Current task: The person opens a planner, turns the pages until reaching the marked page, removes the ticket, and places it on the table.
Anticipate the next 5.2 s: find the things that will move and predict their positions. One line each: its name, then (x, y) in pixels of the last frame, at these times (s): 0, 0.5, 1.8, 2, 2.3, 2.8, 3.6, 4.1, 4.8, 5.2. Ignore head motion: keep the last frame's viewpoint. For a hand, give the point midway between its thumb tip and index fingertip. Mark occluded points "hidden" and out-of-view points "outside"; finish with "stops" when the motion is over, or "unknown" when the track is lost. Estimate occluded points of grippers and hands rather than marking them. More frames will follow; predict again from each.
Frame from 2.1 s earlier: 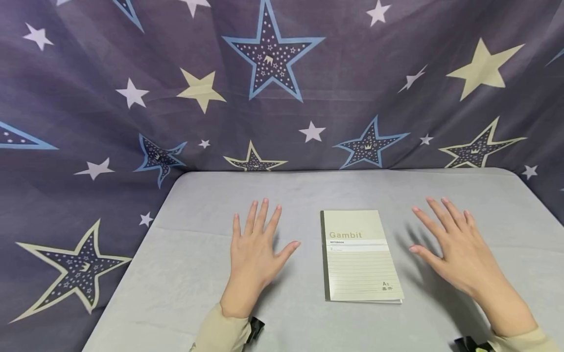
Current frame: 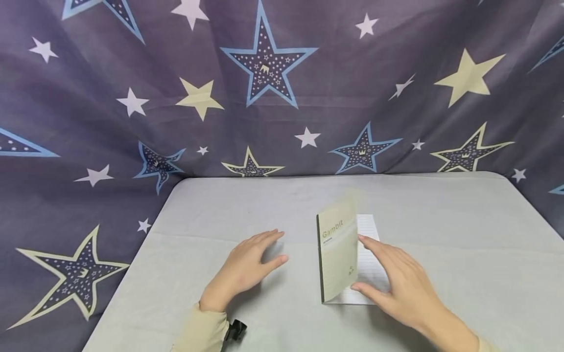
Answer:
pale green Gambit notebook: (349, 258) (339, 257) (320, 258) stops
left hand: (281, 243) (257, 256) (264, 266) stops
right hand: (350, 260) (303, 282) (312, 294) (337, 284) (366, 277) (371, 281) (362, 253) (314, 285) (312, 304) (313, 304)

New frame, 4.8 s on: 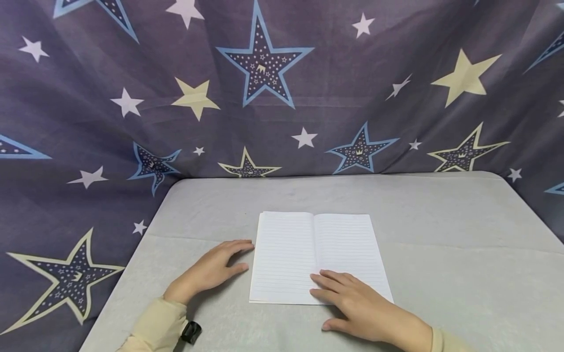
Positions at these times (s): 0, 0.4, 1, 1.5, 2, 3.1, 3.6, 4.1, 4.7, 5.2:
right hand: (310, 306) (310, 306) (349, 278) (368, 278) (363, 259) (305, 293) (305, 292) (347, 278) (363, 277) (357, 255)

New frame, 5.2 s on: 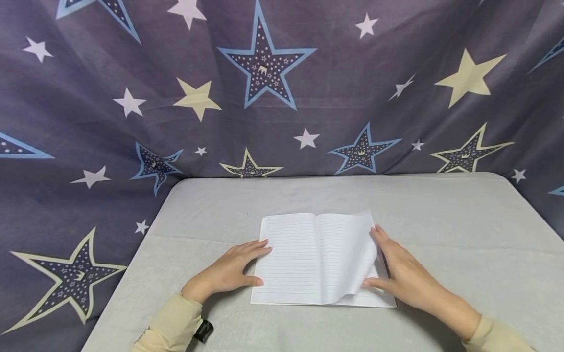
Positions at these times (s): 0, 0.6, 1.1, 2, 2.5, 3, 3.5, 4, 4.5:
left hand: (261, 264) (257, 263) (255, 254) (262, 266) unknown
right hand: (359, 256) (299, 293) (302, 301) (361, 279) (360, 277) (346, 250) (310, 296) (310, 300) (325, 292)

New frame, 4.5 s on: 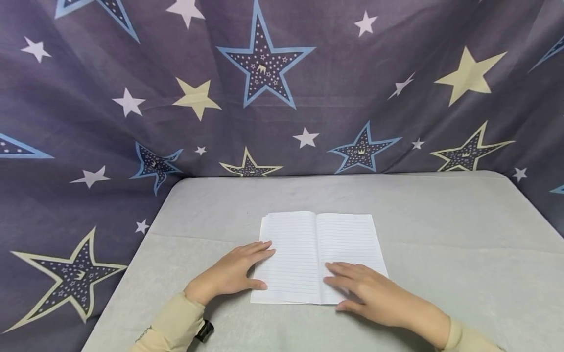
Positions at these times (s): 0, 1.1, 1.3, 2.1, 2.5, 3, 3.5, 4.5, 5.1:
right hand: (324, 291) (362, 279) (363, 279) (333, 261) (307, 304) (308, 305) (352, 284) (357, 252) (303, 295)

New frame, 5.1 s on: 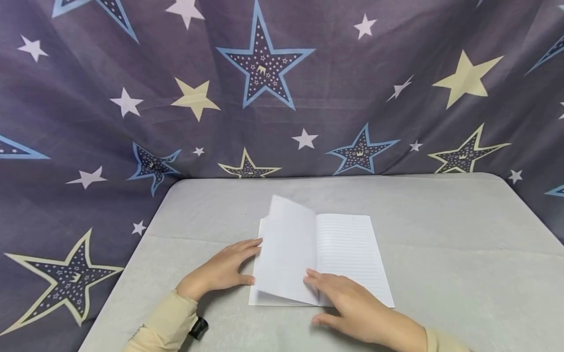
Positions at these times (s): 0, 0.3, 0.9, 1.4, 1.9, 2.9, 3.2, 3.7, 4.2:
left hand: (256, 263) (247, 254) (261, 265) (260, 266) unknown
right hand: (303, 297) (304, 310) (316, 304) (367, 284) (367, 281) (346, 265) (308, 287) (304, 309) (330, 289)

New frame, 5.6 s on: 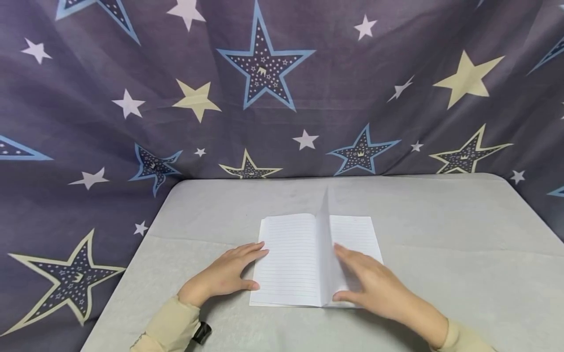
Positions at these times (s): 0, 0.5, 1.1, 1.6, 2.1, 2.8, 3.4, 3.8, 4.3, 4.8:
left hand: (258, 267) (247, 260) (260, 266) unknown
right hand: (329, 270) (309, 309) (315, 301) (364, 281) (369, 280) (363, 274) (362, 266) (347, 255) (316, 247) (289, 290)

